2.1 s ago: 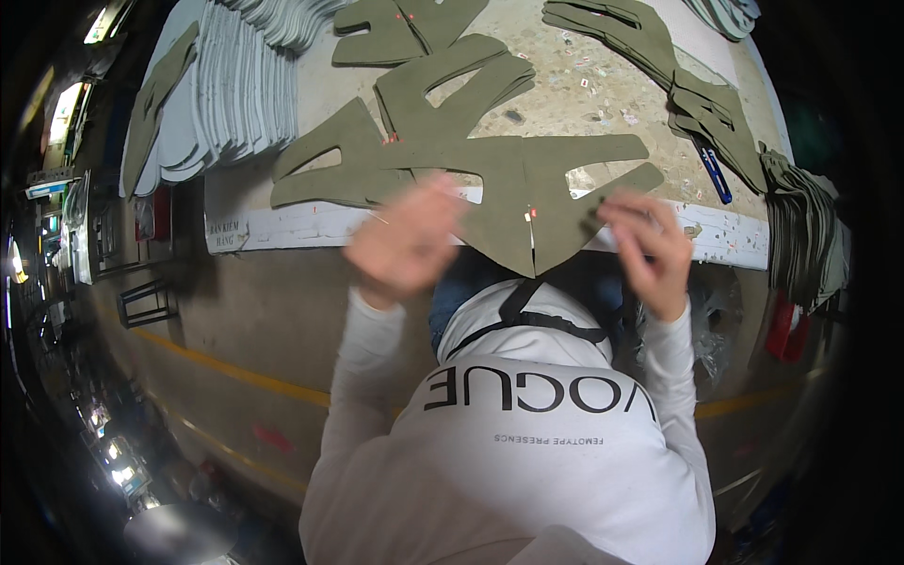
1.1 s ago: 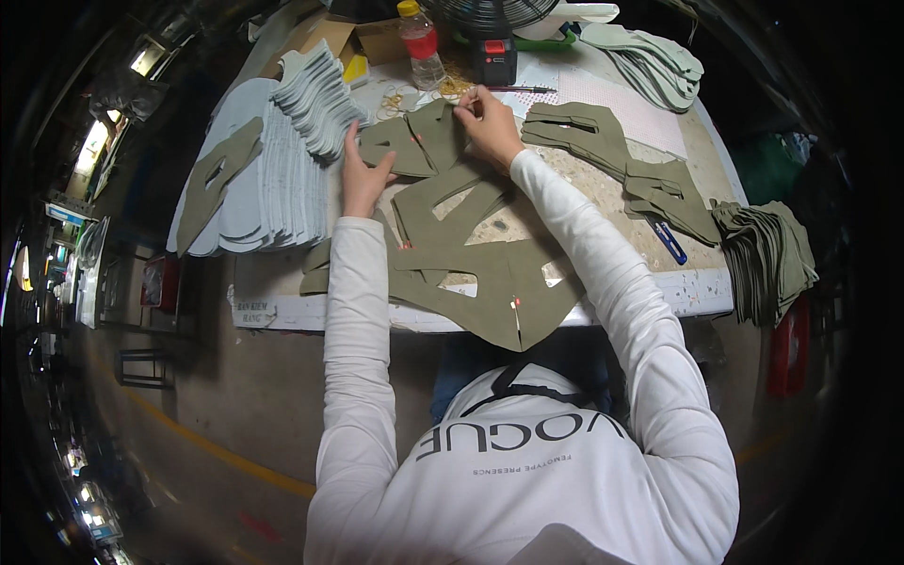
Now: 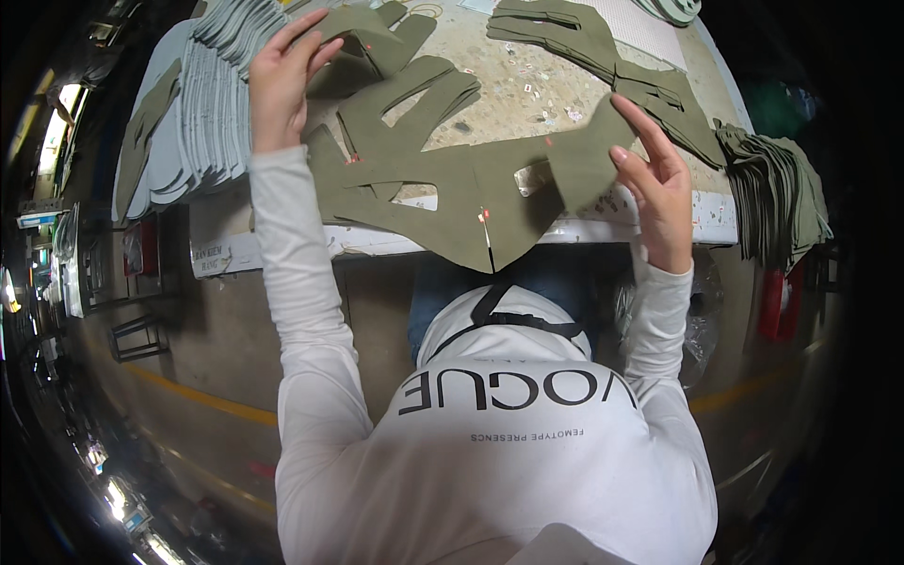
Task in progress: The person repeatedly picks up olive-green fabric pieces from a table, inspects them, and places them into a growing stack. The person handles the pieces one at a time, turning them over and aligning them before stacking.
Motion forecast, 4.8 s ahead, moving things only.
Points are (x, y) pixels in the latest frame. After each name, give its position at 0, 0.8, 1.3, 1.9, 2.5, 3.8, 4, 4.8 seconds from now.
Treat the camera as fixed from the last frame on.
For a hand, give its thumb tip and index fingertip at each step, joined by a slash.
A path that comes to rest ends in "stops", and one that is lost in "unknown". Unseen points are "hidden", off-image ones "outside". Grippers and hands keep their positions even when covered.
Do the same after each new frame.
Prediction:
large olive slotted fabric piece: (456, 202) (456, 202) (456, 202) (456, 192) (522, 199) (535, 199) (534, 185) (679, 114)
large olive slotted fabric piece: (503, 191) (503, 191) (503, 191) (521, 175) (623, 160) (581, 39) stops
small olive notched fabric piece: (346, 35) (449, 207) (452, 215) (454, 217) hidden hidden hidden hidden
small olive notched fabric piece: (586, 155) (509, 202) (511, 207) (510, 195) (626, 164) hidden hidden hidden
left hand: (316, 37)/(319, 17) (438, 251)/(429, 209) (426, 263)/(418, 219) (423, 263)/(434, 243) (499, 247)/(514, 227) (517, 256)/(528, 235) (496, 246)/(502, 225) (373, 168)/(351, 149)
right hand: (617, 154)/(619, 111) (532, 251)/(542, 197) (528, 254)/(539, 213) (488, 230)/(495, 187) (657, 167)/(635, 128) (564, 214)/(563, 173) (547, 206)/(531, 166) (709, 134)/(704, 108)

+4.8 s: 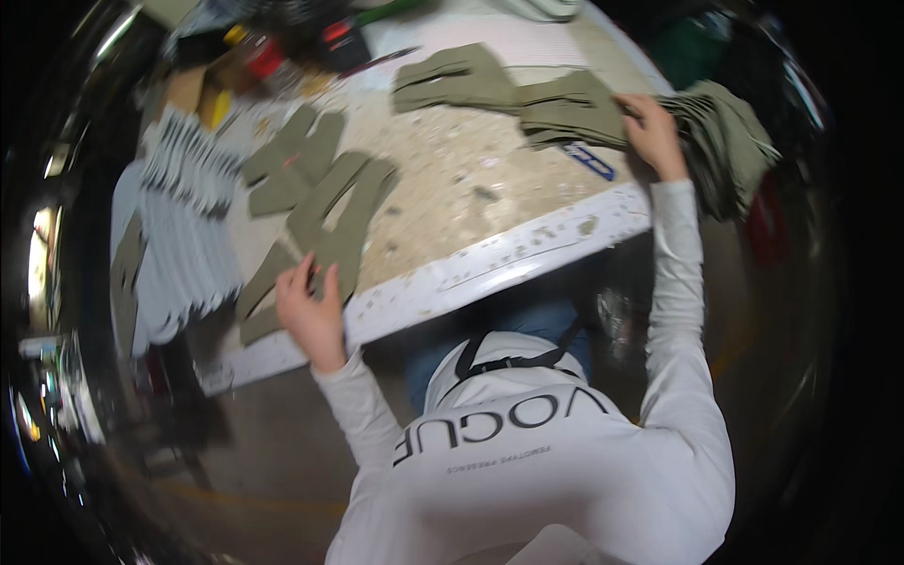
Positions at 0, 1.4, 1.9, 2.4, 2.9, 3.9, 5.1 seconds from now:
large olive slotted fabric piece: (328, 240) (454, 251) (453, 257) (455, 248) (462, 245) (465, 254) (455, 257)
large olive slotted fabric piece: (280, 282) (280, 282) (288, 283) (288, 283) (289, 288) (421, 279) (417, 280)
left hand: (331, 267)/(308, 255) (454, 286)/(436, 233) (329, 324)/(314, 292) (314, 318)/(310, 305) (317, 312)/(307, 300) (457, 336)/(465, 323) (408, 299)/(400, 267)
right hand: (628, 116)/(614, 93) (570, 170)/(536, 148) (603, 184)/(595, 169) (492, 306)/(479, 284) (479, 314)/(458, 293) (506, 311)/(476, 300) (581, 203)/(576, 175)

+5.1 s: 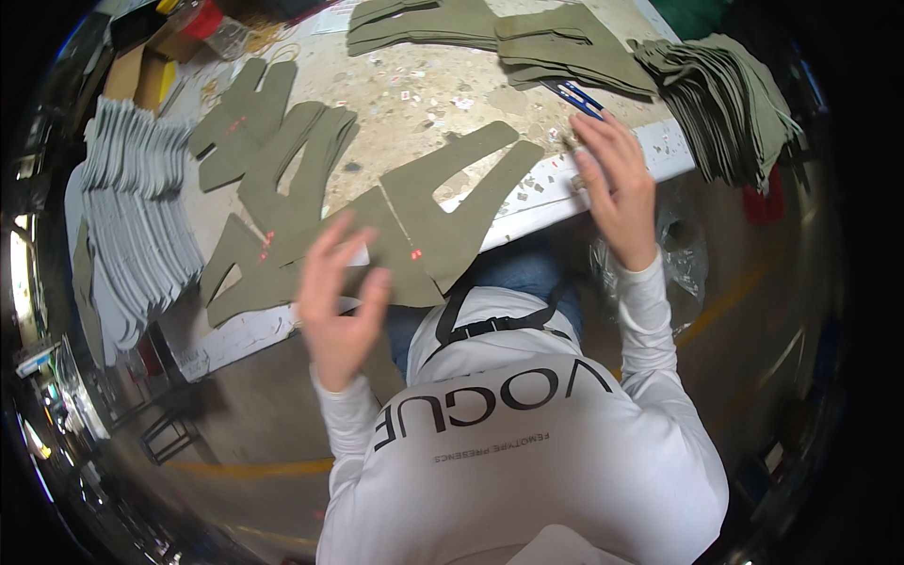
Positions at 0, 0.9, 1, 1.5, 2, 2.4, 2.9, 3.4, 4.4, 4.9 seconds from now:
large olive slotted fabric piece: (431, 219) (431, 219) (431, 219) (431, 219) (431, 219) (431, 219) (431, 219) (431, 219) (437, 178) (398, 252)
large olive slotted fabric piece: (384, 247) (384, 247) (384, 247) (384, 247) (384, 247) (384, 247) (384, 247) (384, 247) (365, 226) (346, 239)
small olive notched fabric piece: (225, 145) (232, 140) (231, 142) (217, 146) (281, 269) (382, 237) (390, 259) (390, 257) (387, 257) (361, 269)
small olive notched fabric piece: (260, 102) (270, 95) (280, 84) (292, 56) (482, 140) (459, 214) (441, 181) (439, 224) (442, 228) (415, 275)
left hand: (374, 268)/(362, 233) (208, 158)/(192, 157) (213, 154)/(199, 150) (191, 164)/(189, 149) (266, 295)/(248, 257) (386, 284)/(366, 252) (390, 305)/(369, 274) (375, 302)/(369, 278) (377, 265)/(386, 243) (349, 294)/(340, 240)
right hand: (575, 152)/(569, 119) (295, 72)/(298, 51) (294, 71)/(298, 54) (295, 17)/(278, 17) (518, 104)/(505, 56) (484, 232)/(473, 188) (489, 198)/(476, 140) (479, 254)/(475, 207) (489, 267)/(462, 236) (465, 285)/(464, 274)

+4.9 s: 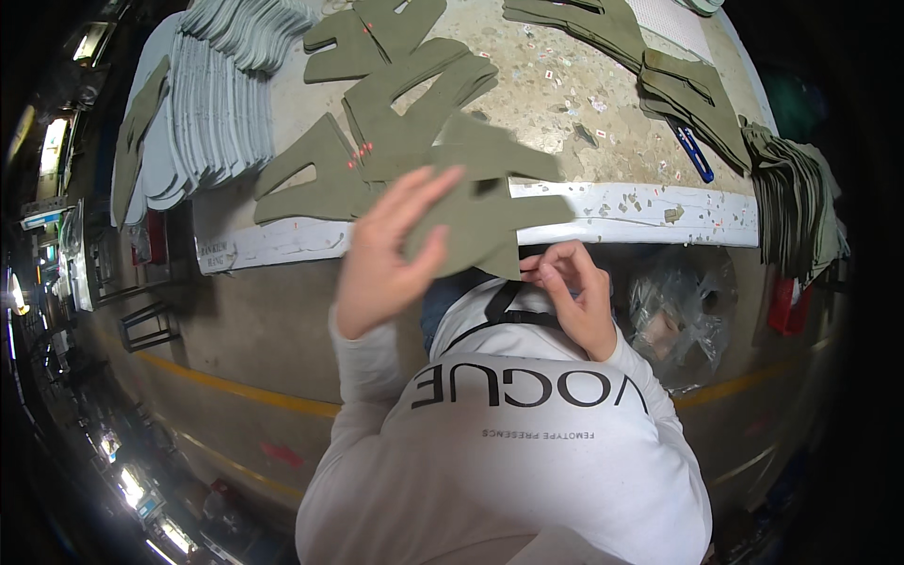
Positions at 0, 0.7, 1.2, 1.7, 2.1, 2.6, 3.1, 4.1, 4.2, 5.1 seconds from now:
large olive slotted fabric piece: (494, 212) (464, 198) (458, 197) (453, 197) (487, 201) (506, 191) (539, 187) (593, 14) (590, 11) (574, 1)
large olive slotted fabric piece: (459, 177) (604, 207) (672, 210) (581, 199) (633, 180) (539, 187) (552, 181) (596, 7) (593, 5) outside
small olive notched fabric piece: (459, 212) (602, 211) (682, 225) (578, 199) (633, 184) hidden hidden hidden hidden hidden
small olive notched fabric piece: (497, 240) (466, 210) (459, 209) (456, 208) (488, 216) hidden hidden hidden hidden hidden
left hand: (434, 233)/(450, 176) (440, 227)/(444, 180) (395, 240)/(393, 205) (399, 236)/(400, 203) (472, 249)/(469, 204) (484, 241)/(476, 183) (472, 223)/(472, 181) (368, 221)/(367, 196) (363, 215)/(361, 191) (390, 140)/(360, 119)
right hand: (539, 268)/(541, 257) (635, 234)/(624, 178) (727, 244)/(692, 151) (608, 213)/(593, 169) (656, 194)/(640, 152) (562, 211)/(534, 159) (527, 200)/(494, 167) (603, 36)/(604, 10) (592, 42)/(593, 10) (585, 35)/outside

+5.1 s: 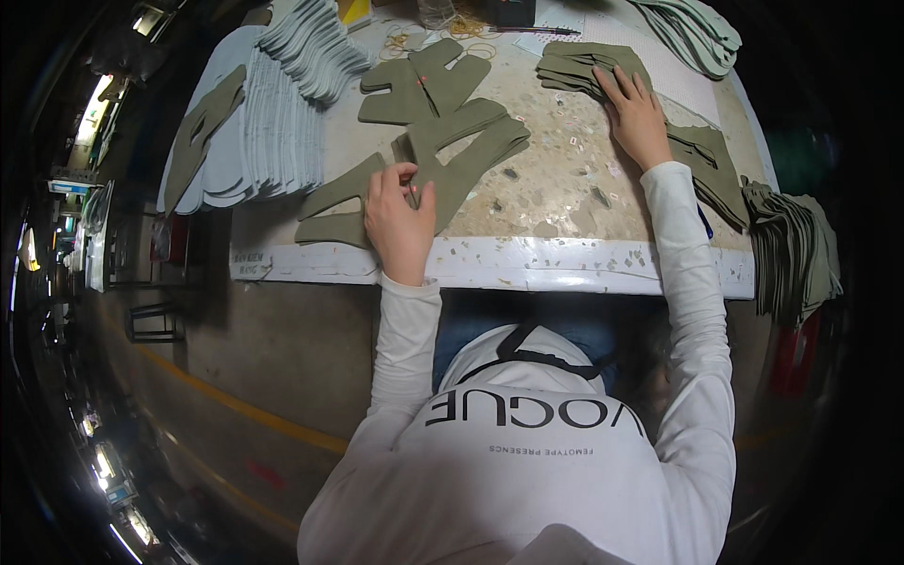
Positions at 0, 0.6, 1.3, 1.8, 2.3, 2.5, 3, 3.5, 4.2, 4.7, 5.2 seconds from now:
large olive slotted fabric piece: (607, 65) (619, 83) stops
large olive slotted fabric piece: (431, 167) (448, 190) (537, 237) (534, 230) stops
large olive slotted fabric piece: (360, 191) (360, 191) (360, 191) (377, 202) (364, 189) (400, 203) (395, 205) (393, 208) (477, 228) (482, 236) (482, 236)
left hand: (430, 185)/(406, 163) (436, 193)/(418, 158) (521, 261)/(529, 202) (386, 256)/(383, 225) (349, 202)/(344, 193) (424, 244)/(421, 232) (421, 251)/(422, 238) (438, 278)/(468, 286) (375, 200)/(374, 168) (375, 102)/(362, 102) (378, 105)/(363, 102)
right hand: (608, 103)/(597, 68) (480, 218)/(442, 211) (686, 200)/(642, 164) (640, 242)/(641, 216) (615, 247)/(606, 230) (539, 251)/(523, 238) (447, 227)/(437, 195) (428, 229)/(414, 203) (510, 280)/(498, 234) (520, 117)/(512, 100) (476, 76)/(484, 61)

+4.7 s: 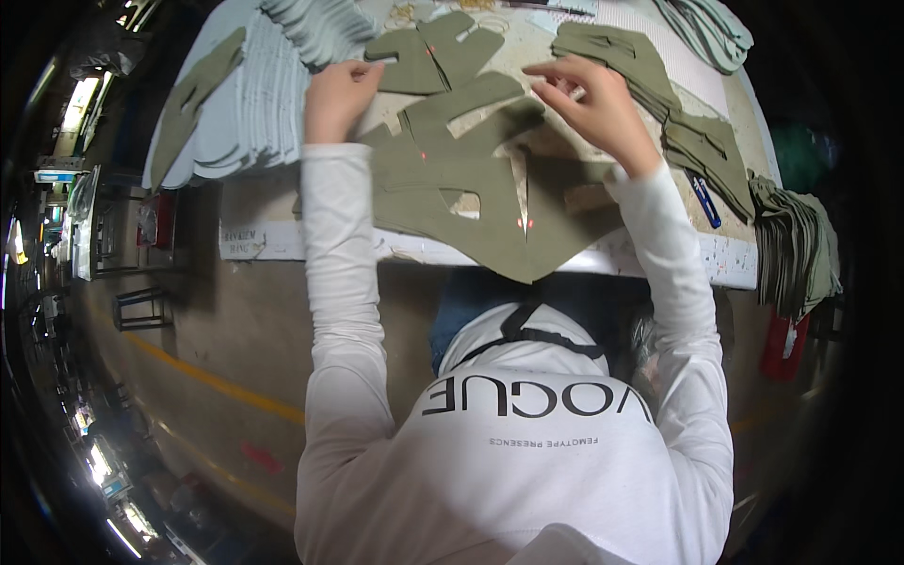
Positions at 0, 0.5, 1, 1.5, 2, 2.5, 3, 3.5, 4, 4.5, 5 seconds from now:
large olive slotted fabric piece: (548, 209) (548, 209) (548, 209) (548, 209) (548, 209) (548, 209) (548, 209) (548, 209) (554, 225) (401, 228) (246, 262)
small olive notched fabric piece: (408, 62) (409, 65) (409, 64) (404, 65) (370, 172) (475, 190) (486, 216) (489, 221) (482, 221) (490, 224) (493, 223)
small olive notched fabric piece: (460, 48) (460, 49) (462, 49) (477, 45) (688, 201) (561, 187) (547, 205) (546, 210) (548, 203) (394, 236) (268, 302)
left hand: (380, 71)/(365, 72) (380, 76)/(364, 73) (378, 76)/(363, 72) (394, 68)/(388, 74) (324, 159)/(333, 123) (472, 235)/(467, 204) (488, 267)/(477, 232) (474, 252)/(475, 236) (515, 236)/(538, 189) (363, 246)/(364, 194) (228, 309)/(202, 249)
right hand: (537, 92)/(529, 75) (485, 50)/(494, 36) (487, 51)/(498, 43) (471, 46)/(473, 21) (697, 167)/(683, 136) (576, 238)/(581, 199) (558, 263)/(559, 236) (554, 282)/(554, 245) (569, 280)/(571, 250) (542, 199)/(541, 152) (533, 199)/(542, 147)

